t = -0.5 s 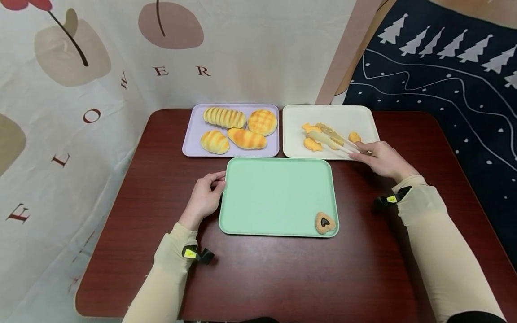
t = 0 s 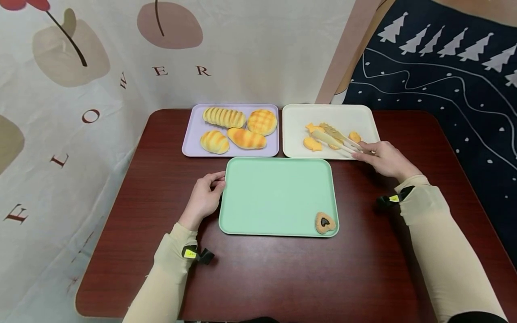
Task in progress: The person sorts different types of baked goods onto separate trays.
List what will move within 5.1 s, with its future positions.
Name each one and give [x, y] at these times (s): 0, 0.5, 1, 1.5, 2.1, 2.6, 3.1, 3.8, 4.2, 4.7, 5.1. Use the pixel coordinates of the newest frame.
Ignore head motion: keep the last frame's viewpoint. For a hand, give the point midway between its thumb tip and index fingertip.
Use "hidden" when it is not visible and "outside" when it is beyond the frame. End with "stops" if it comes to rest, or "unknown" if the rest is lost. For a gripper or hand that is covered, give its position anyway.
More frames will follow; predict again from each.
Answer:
cream serving tongs: [343, 144] [343, 143] [343, 143] [354, 148] [362, 165] [359, 188] [355, 207] [359, 227] [358, 230] [357, 231] [352, 227]
heart-shaped cookie with dark center: [325, 223] [325, 223] [325, 223] [325, 223] [325, 223] [325, 223] [325, 223] [325, 223] [321, 221] [319, 221] [315, 216]
right hand: [349, 148] [349, 148] [351, 148] [364, 156] [369, 173] [366, 200] [364, 216] [368, 234] [367, 239] [367, 238] [361, 235]

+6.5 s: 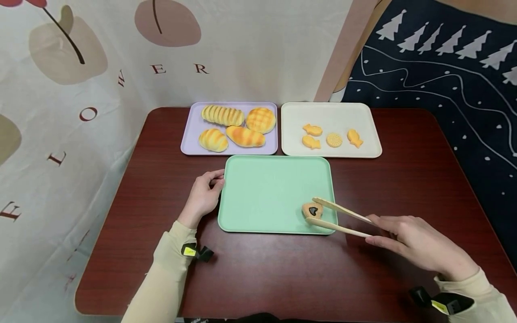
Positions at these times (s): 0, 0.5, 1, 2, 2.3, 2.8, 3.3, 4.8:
cream serving tongs: [350, 222] [353, 212] [356, 202] [359, 179] [361, 173] [365, 159] [368, 146] [370, 126]
heart-shaped cookie with dark center: [313, 211] [315, 200] [317, 190] [323, 166] [325, 159] [329, 146] [334, 132] [343, 111]
right hand: [361, 228] [364, 219] [368, 210] [370, 187] [371, 182] [375, 168] [377, 154] [375, 133]

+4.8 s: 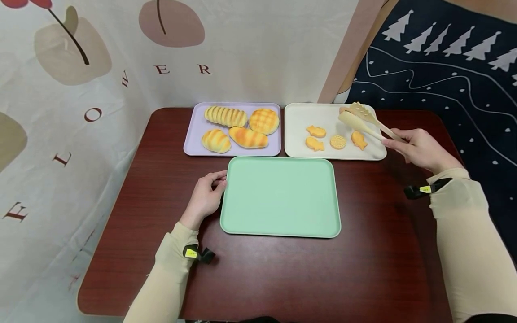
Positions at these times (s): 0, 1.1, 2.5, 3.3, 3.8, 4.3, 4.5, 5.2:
cream serving tongs: [375, 128] [370, 135] [369, 139] [370, 140] [372, 149] [375, 159] [374, 169] [376, 188]
heart-shaped cookie with dark center: [347, 113] [342, 122] [342, 127] stops
right hand: [380, 135] [374, 141] [373, 144] [373, 147] [376, 160] [379, 172] [379, 179] [383, 199]

